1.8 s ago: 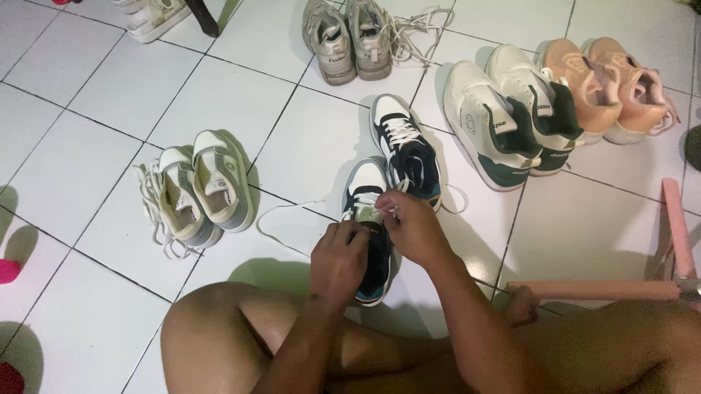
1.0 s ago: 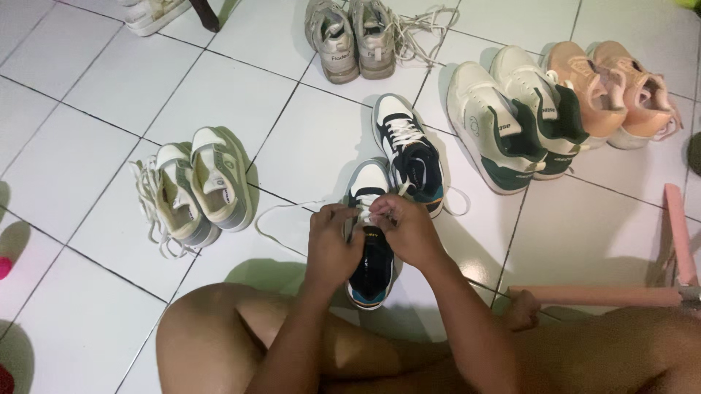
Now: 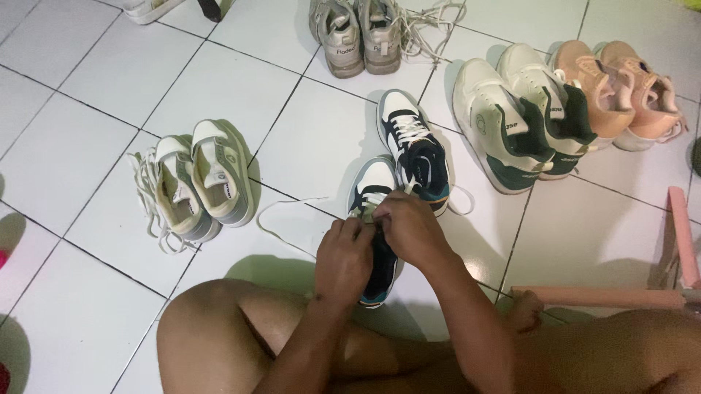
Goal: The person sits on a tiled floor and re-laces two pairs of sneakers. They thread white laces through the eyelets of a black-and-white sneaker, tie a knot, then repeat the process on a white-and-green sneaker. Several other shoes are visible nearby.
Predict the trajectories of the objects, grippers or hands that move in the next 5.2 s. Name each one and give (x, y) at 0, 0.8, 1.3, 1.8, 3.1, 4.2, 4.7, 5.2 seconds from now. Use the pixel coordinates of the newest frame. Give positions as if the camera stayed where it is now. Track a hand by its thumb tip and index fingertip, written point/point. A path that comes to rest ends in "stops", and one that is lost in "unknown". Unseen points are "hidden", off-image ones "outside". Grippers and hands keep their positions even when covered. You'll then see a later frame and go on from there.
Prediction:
black-and-white sneaker: (375, 233) (378, 233) (378, 234) (380, 238) (357, 236) (370, 238) stops
left hand: (365, 242)/(370, 227) (373, 249)/(381, 238) (373, 253)/(383, 243) (373, 252)/(381, 242) (321, 256)/(329, 262) (361, 233)/(356, 226) (353, 226)/(355, 220) (356, 224)/(358, 218)
right hand: (385, 218)/(378, 218) (374, 218)/(371, 215) (384, 230)/(387, 225) (387, 230)/(389, 222) (420, 124)/(418, 125) (449, 141)/(437, 135) (371, 227)/(373, 223) (371, 228)/(369, 224)

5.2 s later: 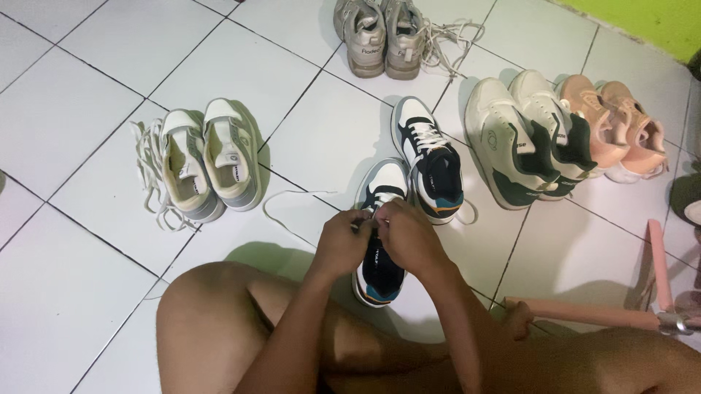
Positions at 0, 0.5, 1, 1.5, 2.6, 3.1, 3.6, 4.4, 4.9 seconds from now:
white shoelace: (372, 213) (358, 212) (364, 213) (370, 212) (374, 211) (375, 213) (371, 217) (359, 212) (356, 196)
left hand: (367, 220)/(368, 215) (295, 185)/(310, 186) (337, 206)/(333, 189) (337, 198)/(343, 197) (368, 215)/(364, 217) (367, 215)/(364, 210) (357, 215)/(348, 221) (355, 198)/(355, 221) (263, 172)/(274, 206)
right hand: (382, 226)/(381, 221) (379, 225)/(379, 212) (381, 225)/(382, 215) (384, 232)/(381, 214) (387, 256)/(394, 229) (395, 252)/(401, 226) (393, 248)/(402, 229) (359, 216)/(358, 206) (435, 149)/(426, 146)

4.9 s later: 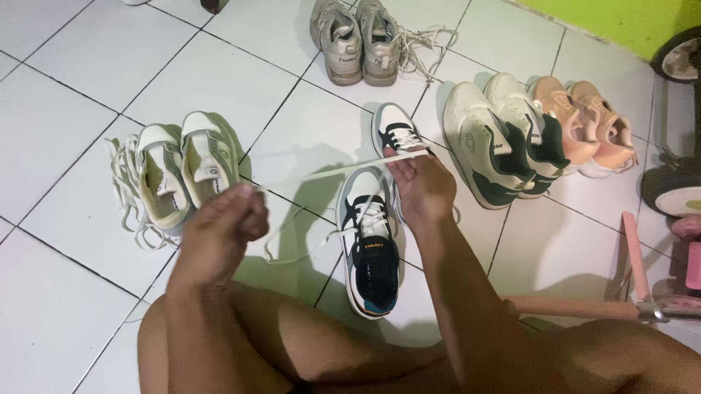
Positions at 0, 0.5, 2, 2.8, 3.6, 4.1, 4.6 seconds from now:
white shoelace: (340, 202) (360, 217) (355, 215) (358, 217) (357, 215) (366, 217) (387, 198)
left hand: (245, 183)/(257, 216) (341, 201)/(348, 209) (364, 226)/(356, 228) (366, 226)/(363, 225) (366, 228)/(367, 227) (369, 229)/(359, 226) (387, 208)/(402, 217)
right hand: (416, 153)/(407, 150) (389, 207)/(392, 194) (381, 250)/(388, 228) (388, 241)/(383, 224) (384, 225)/(386, 224) (404, 209)/(407, 208) (458, 156)/(438, 164)

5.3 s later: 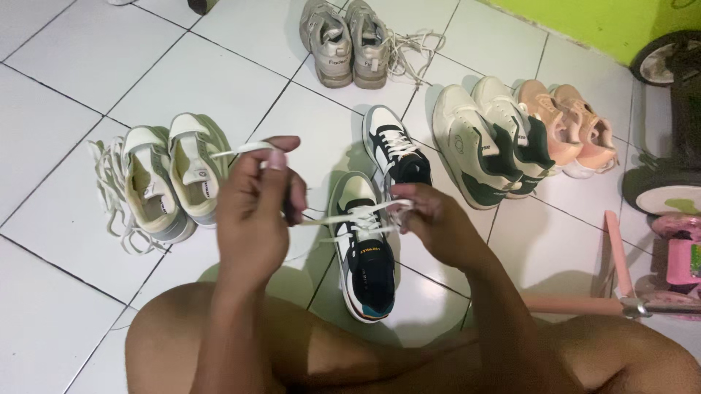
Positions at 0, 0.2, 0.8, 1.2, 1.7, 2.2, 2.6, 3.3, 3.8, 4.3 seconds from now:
white shoelace: (356, 216) (354, 221) (363, 218) (364, 220) (364, 219) (366, 221) (367, 221) (370, 223) (395, 221) (383, 222)
left hand: (277, 160)/(299, 157) (309, 175)/(315, 162) (354, 227)/(350, 224) (362, 231)/(366, 229) (373, 232)/(375, 226) (374, 233)/(378, 227) (374, 236)/(377, 222) (374, 232)/(382, 220) (369, 239)/(344, 215) (361, 250)/(346, 237)
right hand: (408, 218)/(402, 195) (394, 240)/(401, 210) (383, 234)/(390, 194) (384, 245)/(387, 230) (390, 242)/(390, 231) (390, 243)/(390, 229) (387, 245)/(387, 228) (395, 231)/(395, 228) (628, 161)/(604, 162) (543, 156)/(539, 156)

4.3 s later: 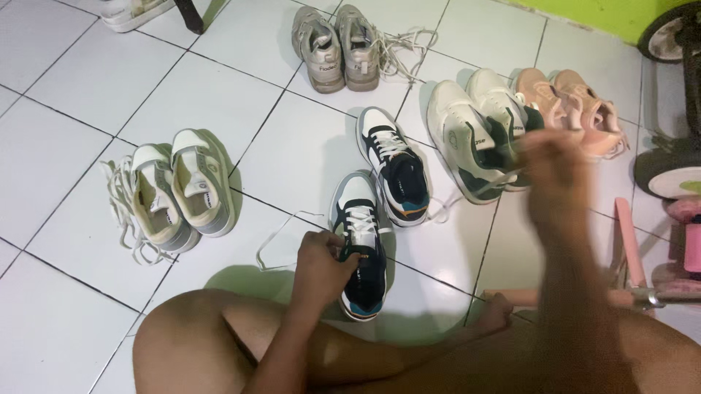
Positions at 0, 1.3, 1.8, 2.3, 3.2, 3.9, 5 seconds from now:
white shoelace: (372, 227) (358, 223) (353, 231) (333, 242) (350, 231) (327, 243) (352, 223)
left hand: (355, 255)/(340, 243) (350, 249)/(349, 244) (324, 232)/(331, 231) (136, 219)/(139, 219) (342, 231)/(340, 241) (284, 194)/(300, 202) (356, 218)/(361, 226)
right hand: (525, 153)/(522, 153) (359, 243)/(361, 234) (372, 246)/(364, 239) (379, 242)/(374, 224) (376, 249)/(379, 221) (347, 252)/(344, 238) (370, 230)/(366, 230)

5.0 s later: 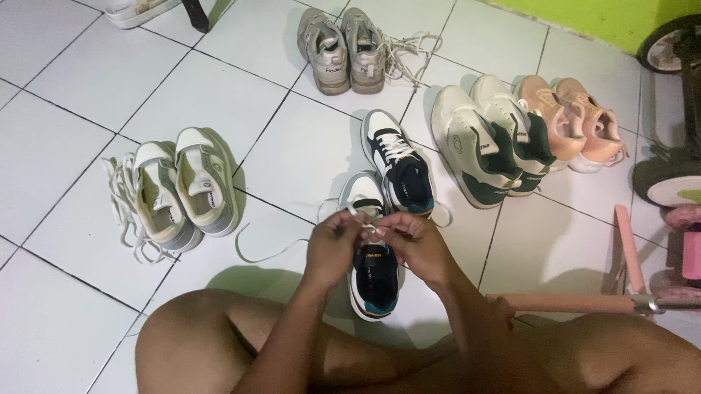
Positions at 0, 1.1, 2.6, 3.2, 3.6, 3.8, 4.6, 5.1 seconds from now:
white shoelace: (360, 224) (360, 218) (386, 227) (372, 218) (369, 218) (369, 218) (369, 220) (361, 227)
left hand: (365, 219)/(370, 227) (379, 235)/(376, 232) (364, 239)/(351, 239) (359, 249)/(353, 243) (357, 249)/(356, 244) (357, 249)/(356, 244) (362, 247)/(360, 243) (338, 230)/(341, 231)
right hand: (379, 231)/(374, 231) (389, 247)/(385, 240) (653, 177)/(635, 180) (390, 231)/(388, 228) (371, 241)/(363, 232) (369, 241)/(368, 231) (371, 243)/(373, 240) (371, 249)/(371, 237)

